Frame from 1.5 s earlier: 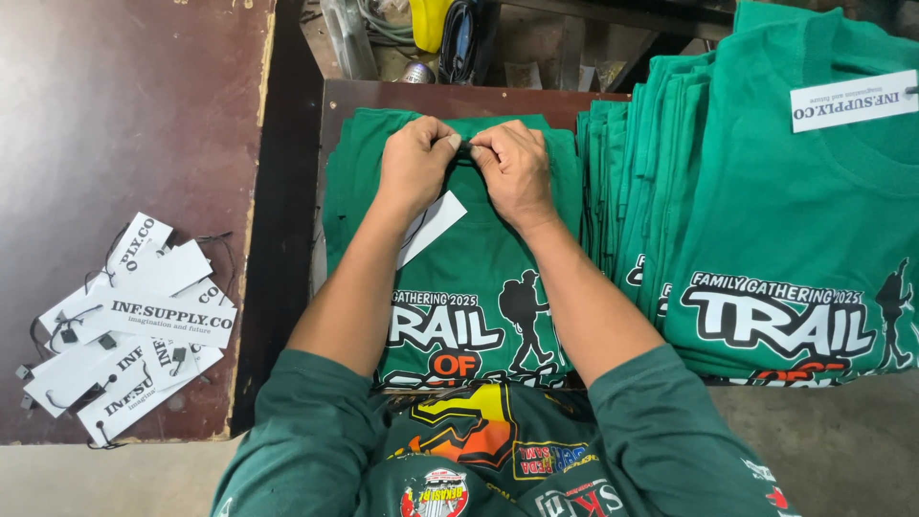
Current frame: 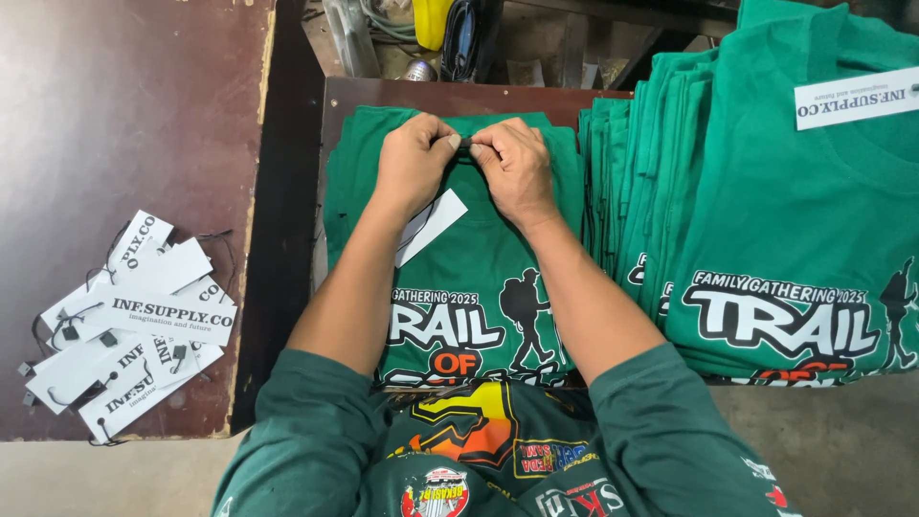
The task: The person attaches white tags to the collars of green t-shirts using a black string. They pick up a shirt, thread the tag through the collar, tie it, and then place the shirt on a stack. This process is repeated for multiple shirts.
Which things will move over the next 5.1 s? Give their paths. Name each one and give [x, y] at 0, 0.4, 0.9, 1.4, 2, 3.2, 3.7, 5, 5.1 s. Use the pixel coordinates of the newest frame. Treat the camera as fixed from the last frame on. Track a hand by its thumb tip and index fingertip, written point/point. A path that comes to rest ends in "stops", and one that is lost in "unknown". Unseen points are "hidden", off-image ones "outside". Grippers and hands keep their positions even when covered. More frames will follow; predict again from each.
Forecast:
white tag with black string: [431, 225] [430, 225] [431, 226] [432, 225] [434, 226] [462, 190] [472, 161] [507, 151] [513, 139]
left hand: [453, 139]/[454, 141] [452, 137]/[452, 140] [454, 139]/[451, 142] [458, 141]/[454, 145] [461, 142]/[453, 146] [472, 126]/[476, 124] [452, 117]/[455, 115] [502, 170]/[500, 132] [504, 158]/[493, 122]
right hand: [469, 141]/[475, 146] [472, 144]/[474, 143] [471, 146]/[478, 150] [472, 143]/[478, 149] [476, 139]/[480, 148] [557, 233]/[559, 241] [561, 225]/[559, 237] [571, 248]/[565, 260] [570, 249]/[566, 263]

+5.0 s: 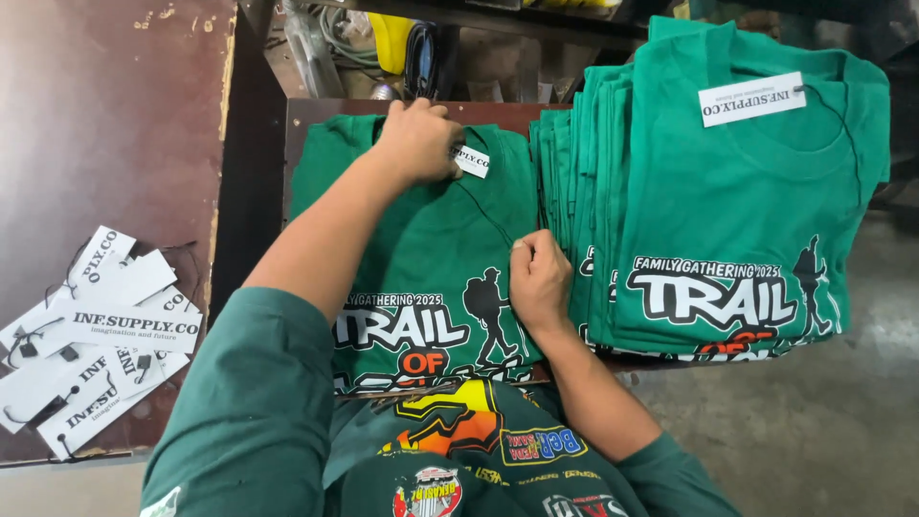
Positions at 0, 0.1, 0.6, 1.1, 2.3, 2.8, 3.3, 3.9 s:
green printed t-shirt: [419, 258] [419, 258] [419, 258] [419, 258] [411, 257] [402, 256] stops
white tag with black string: [465, 159] [470, 148] [448, 129] stops
left hand: [460, 176]/[457, 142] [461, 164]/[448, 132] [457, 265]/[453, 243] [470, 379]/[480, 329] [451, 329]/[460, 307] [443, 339]/[456, 320] [473, 379]/[482, 339] [417, 376]/[432, 331]
right hand: [526, 244]/[522, 256] [526, 245]/[523, 258] [524, 247]/[525, 258] [516, 260]/[518, 270] [565, 270]/[554, 242] [532, 218]/[529, 199] [505, 231]/[526, 198] [476, 245]/[486, 220]

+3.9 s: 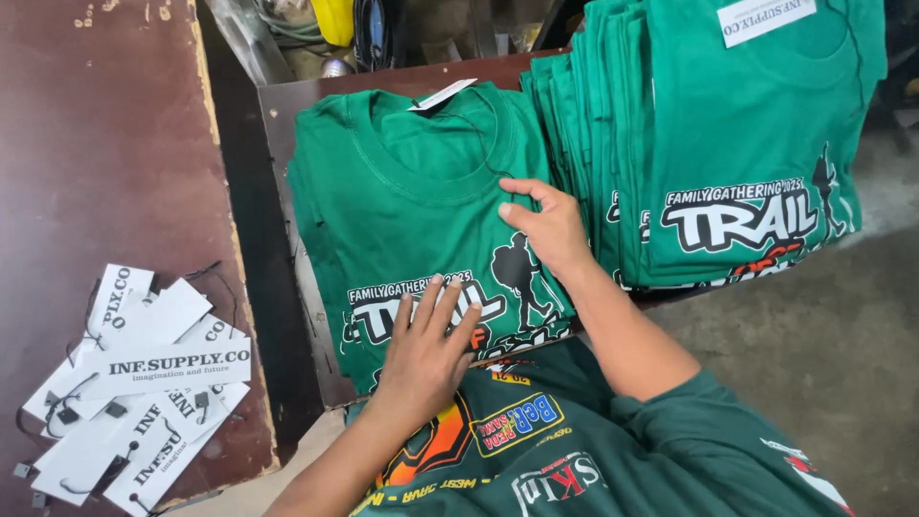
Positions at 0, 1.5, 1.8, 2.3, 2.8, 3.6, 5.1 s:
green printed t-shirt: [428, 237] [432, 239] [435, 237] [463, 184] outside [764, 131] [742, 137]
left hand: [467, 354]/[479, 306] [417, 365]/[427, 339] [395, 369]/[422, 334] [369, 312]/[374, 272] outside [701, 126]/[685, 67] [765, 130]/[729, 24]
right hand: [498, 212]/[503, 185] [513, 210]/[507, 179] [514, 210]/[505, 175] [486, 79]/[466, 16] outside [864, 113]/[885, 61] [795, 92]/[852, 29]

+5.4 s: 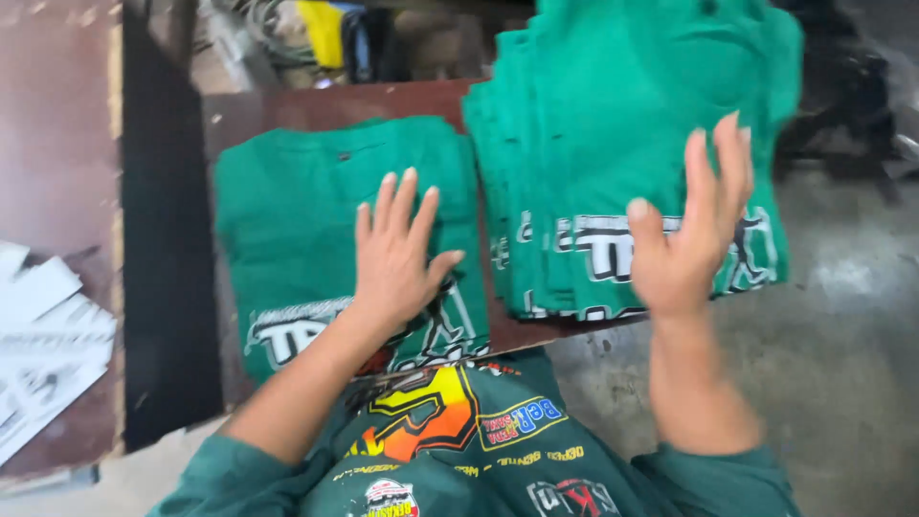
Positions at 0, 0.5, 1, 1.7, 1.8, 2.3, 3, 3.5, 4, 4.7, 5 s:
white tag with black string: [8, 382] [8, 382] [8, 382] [16, 380] [18, 372] outside [57, 172] [335, 270] [319, 276] [296, 284] [294, 301]
left hand: [461, 250]/[432, 191] [360, 313]/[326, 269] [228, 342]/[185, 303] outside outside outside outside [279, 261]/[285, 253] [357, 263]/[333, 229] [361, 266]/[356, 274] [372, 263]/[363, 259]
right hand: [640, 201]/[688, 142] [371, 320]/[362, 272] [325, 291]/[309, 258] outside/[36, 357] [7, 413]/[50, 356] [19, 369]/[30, 348] [146, 219]/[65, 213] [390, 246]/[383, 250] [375, 258]/[362, 249] [392, 248]/[383, 245] [410, 236]/[406, 229]

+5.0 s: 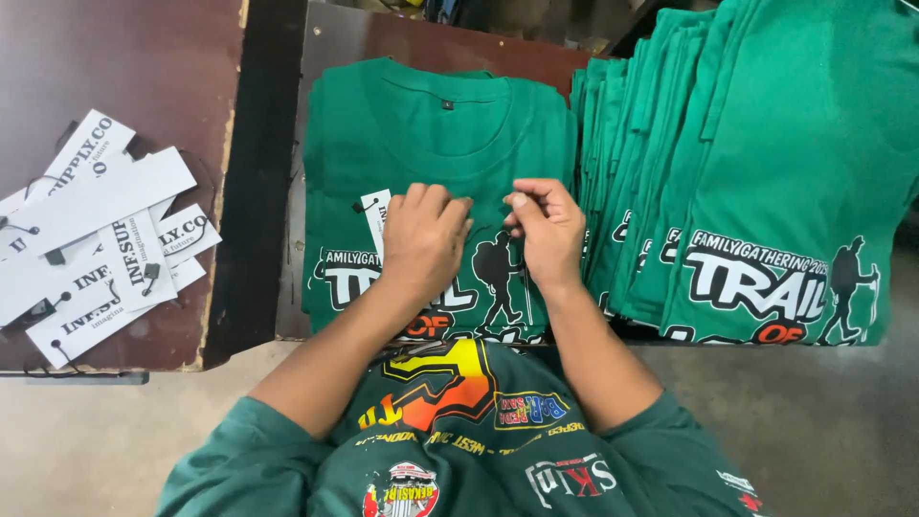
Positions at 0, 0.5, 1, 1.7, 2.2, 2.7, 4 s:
white tag with black string: [381, 230] [387, 243] [380, 240] [375, 235] [388, 262] stops
left hand: [474, 216]/[466, 209] [482, 222]/[471, 235] [478, 213]/[466, 219] [465, 205]/[462, 211] [427, 92]/[419, 97] stops
right hand: [517, 199]/[515, 190] [523, 199]/[521, 191] [479, 217]/[477, 211] [478, 212]/[477, 207] [453, 118]/[453, 104] [450, 119]/[452, 110] [447, 115]/[454, 112]

